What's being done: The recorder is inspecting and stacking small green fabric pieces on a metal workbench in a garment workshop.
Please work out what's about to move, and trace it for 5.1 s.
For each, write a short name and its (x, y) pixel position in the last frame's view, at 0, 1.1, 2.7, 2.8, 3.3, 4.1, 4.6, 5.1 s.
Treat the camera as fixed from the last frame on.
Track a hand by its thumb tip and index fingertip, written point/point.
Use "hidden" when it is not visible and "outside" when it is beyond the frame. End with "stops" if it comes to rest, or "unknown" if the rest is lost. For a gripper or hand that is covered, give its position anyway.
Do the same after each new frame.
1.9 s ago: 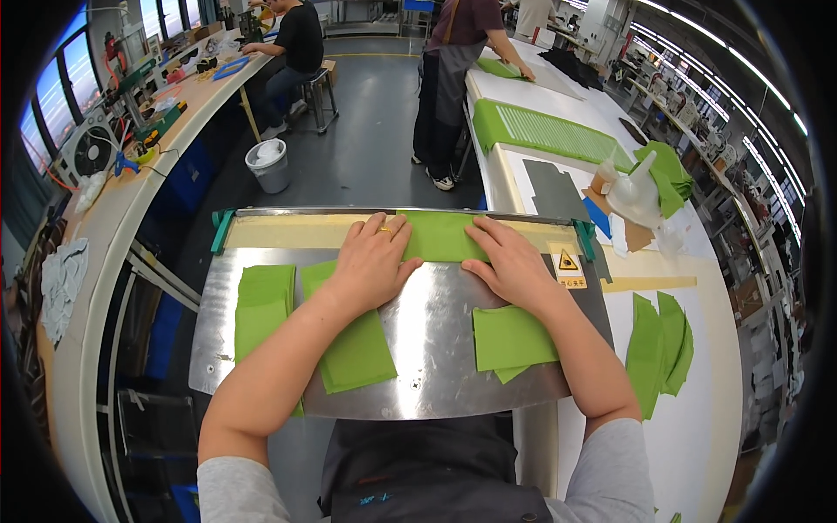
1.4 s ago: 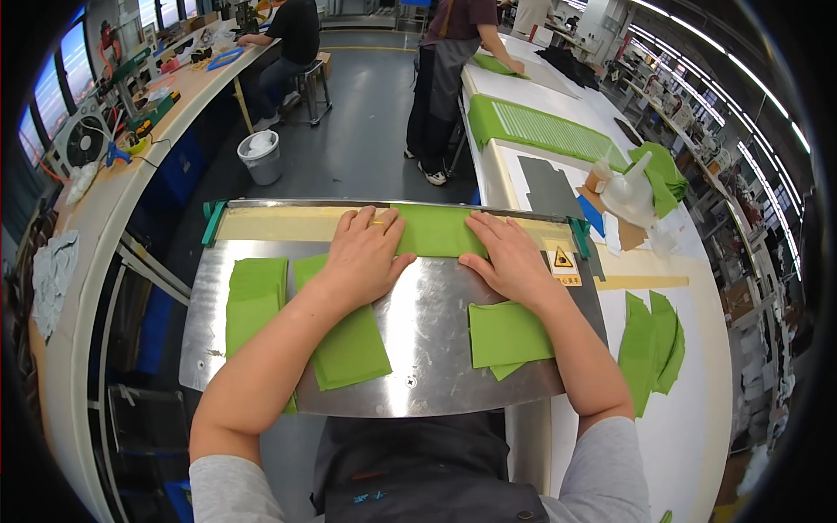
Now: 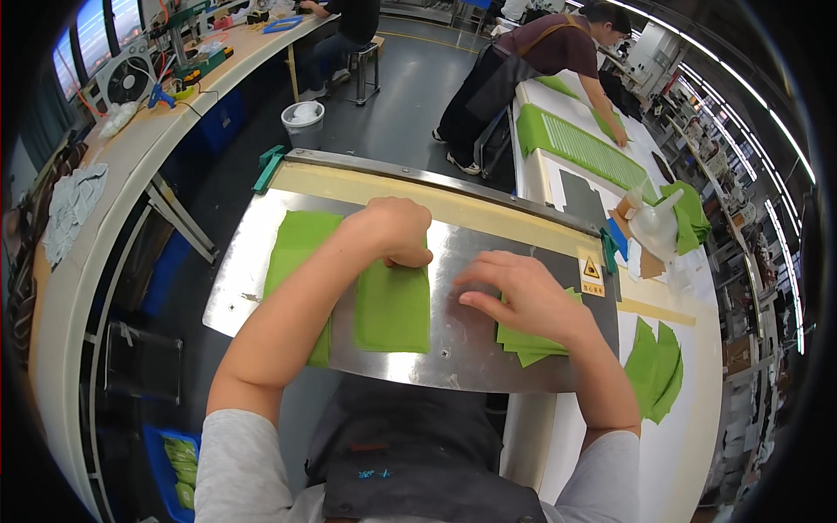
green fabric piece: (392, 298) (477, 256) (487, 245) (487, 244) (482, 248) (487, 244) stops
left hand: (429, 264)/(388, 255) (470, 238)/(461, 230) (466, 254)/(462, 212) (466, 254)/(463, 212) (457, 238)/(468, 224) (471, 252)/(474, 218) (470, 251)/(464, 213) (451, 241)/(461, 213)
right hand: (471, 298)/(470, 283) (496, 276)/(501, 274) (499, 255)/(508, 221) (499, 255)/(508, 222) (495, 255)/(502, 232) (493, 256)/(498, 223) (497, 253)/(505, 221) (494, 253)/(505, 223)

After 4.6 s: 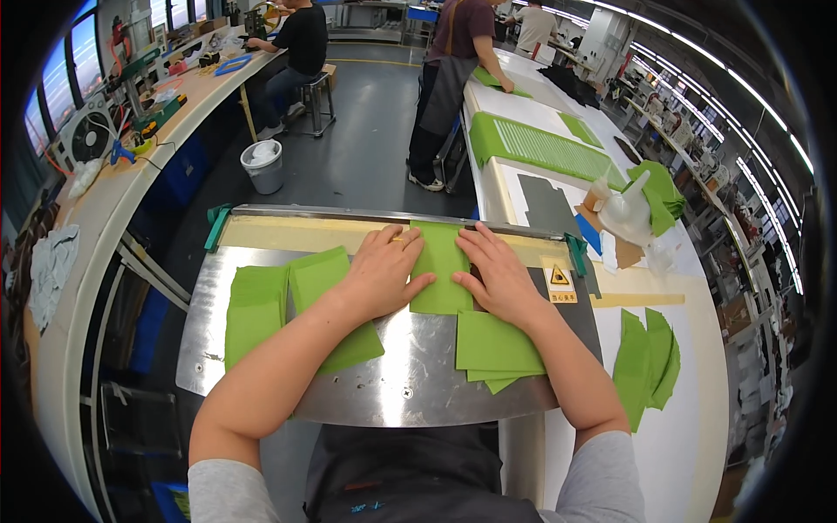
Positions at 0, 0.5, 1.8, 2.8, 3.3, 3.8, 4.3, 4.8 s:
green fabric piece: (441, 268) (442, 272) (439, 246) (499, 353) stops
green fabric piece: (343, 329) (343, 329) (343, 329) (332, 337) (180, 171) (439, 258) (427, 277) (429, 270)
left hand: (428, 278)/(417, 240) (407, 272)/(414, 241) (419, 277)/(402, 231) (379, 279)/(353, 276) (241, 120)/(262, 124) (439, 262)/(438, 249) (425, 290)/(424, 252) (426, 278)/(416, 239)
right hand: (457, 276)/(462, 241) (453, 276)/(461, 243) (466, 272)/(473, 237) (547, 338)/(538, 318) (377, 344)/(365, 290) (479, 247)/(477, 232) (449, 279)/(447, 243) (454, 274)/(455, 239)

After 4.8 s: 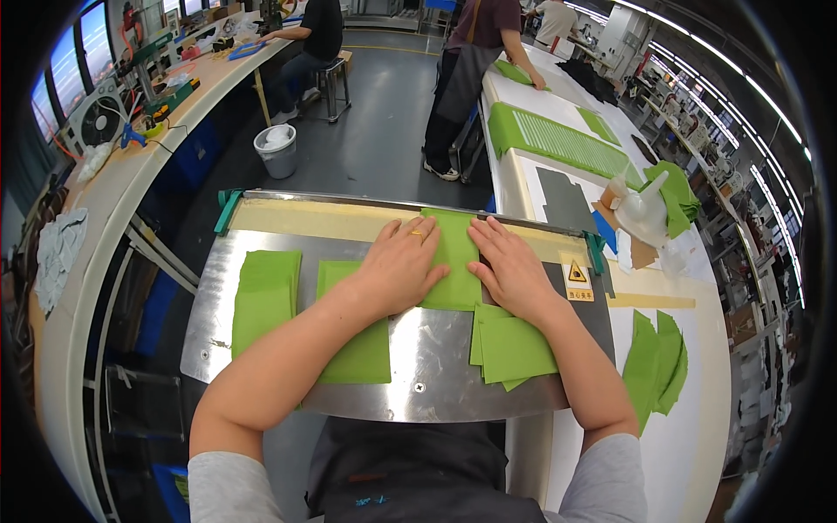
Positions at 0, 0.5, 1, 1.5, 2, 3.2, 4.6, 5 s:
green fabric piece: (451, 260) (449, 261) (450, 262) (451, 265) (423, 238) (452, 259) (457, 238) (451, 236)
left hand: (443, 268)/(434, 227) (441, 275)/(427, 224) (444, 273)/(423, 219) (444, 271)/(426, 226) (434, 280)/(451, 279) (433, 269)/(428, 231) (441, 264)/(423, 222) (438, 267)/(418, 223)

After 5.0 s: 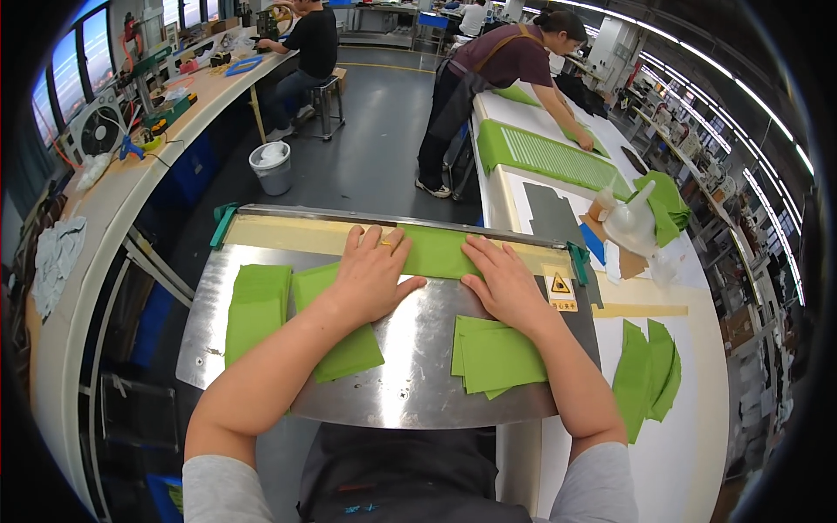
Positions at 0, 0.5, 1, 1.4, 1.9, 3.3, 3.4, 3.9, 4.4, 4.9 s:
green fabric piece: (435, 252) (438, 252) (437, 253) (439, 260) (507, 339) stops
green fabric piece: (344, 343) (344, 343) (344, 343) (344, 343) (350, 333) (424, 272) (423, 272) (424, 278) (407, 265) (421, 275)
left hand: (423, 282)/(403, 239) (423, 282)/(404, 240) (419, 281)/(403, 238) (418, 281)/(402, 251) (383, 286)/(350, 287) (405, 275)/(401, 242) (405, 273)/(400, 241) (406, 275)/(404, 244) (413, 296)/(424, 296) (418, 289)/(421, 254)
right hand: (465, 280)/(468, 248) (459, 284)/(469, 249) (465, 279)/(472, 246) (466, 282)/(472, 258) (538, 337)/(533, 326) (443, 286)/(452, 244) (442, 284)/(452, 241) (439, 284)/(452, 246) (451, 271)/(442, 253) (446, 284)/(446, 251)

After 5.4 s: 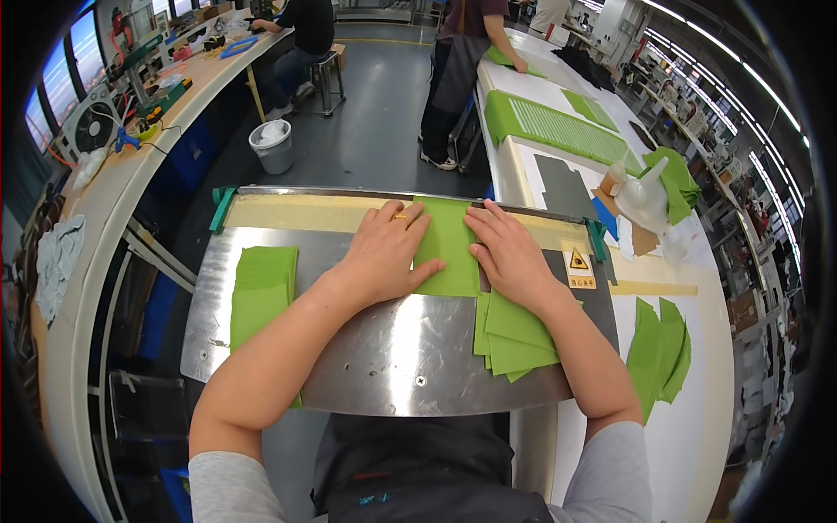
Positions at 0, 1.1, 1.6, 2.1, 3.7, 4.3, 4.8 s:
green fabric piece: (446, 247) (445, 228) (439, 223) (441, 230) (540, 323) stops
stack of green fabric pieces: (263, 295) (263, 295) (263, 295) (263, 295) (263, 295) (240, 320) (228, 299)
left hand: (436, 265)/(423, 217) (426, 257)/(413, 222) (416, 250)/(401, 211) (424, 227)/(404, 205) (311, 311)/(280, 304) (231, 300)/(241, 301) (228, 269)/(212, 281)
right hand: (472, 249)/(470, 220) (476, 252)/(481, 226) (470, 254)/(477, 218) (471, 250)/(474, 242) (467, 328)/(466, 272) (301, 358)/(282, 305) (297, 342)/(282, 284)

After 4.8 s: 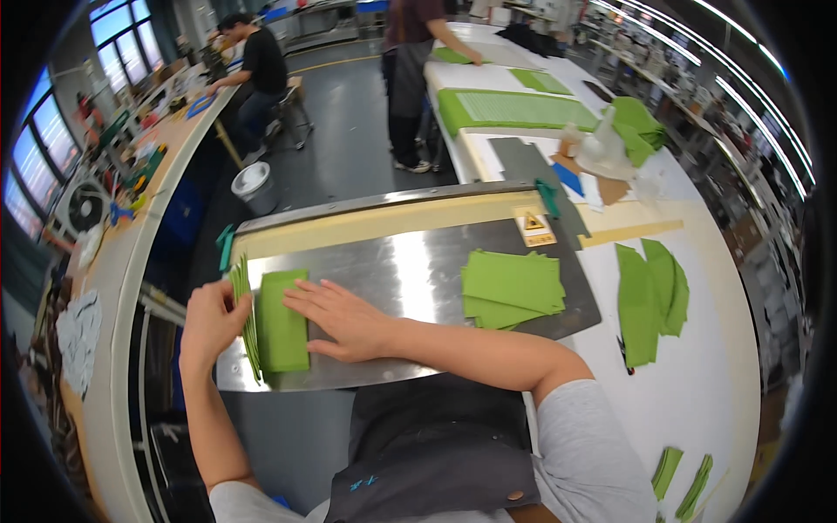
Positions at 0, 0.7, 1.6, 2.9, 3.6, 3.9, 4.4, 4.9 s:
stack of green fabric pieces: (247, 320) (280, 310) stops
green fabric piece: hidden (201, 296) (411, 247) (413, 260) (411, 262) (411, 279) (413, 283) (417, 287)
left hand: (243, 296)/(232, 309) (193, 260)/(190, 246) (394, 259)/(385, 226) (389, 266)/(397, 255) (414, 281)/(420, 250) (408, 255)/(403, 227) (405, 248)/(404, 243) (408, 251)/(405, 247)
right hand: (310, 344)/(288, 299) (300, 364)/(281, 316) (430, 245)/(423, 216) (437, 242)/(444, 240) (438, 233)/(441, 224) (426, 240)/(426, 231) (416, 241)/(414, 227) (421, 234)/(421, 234)

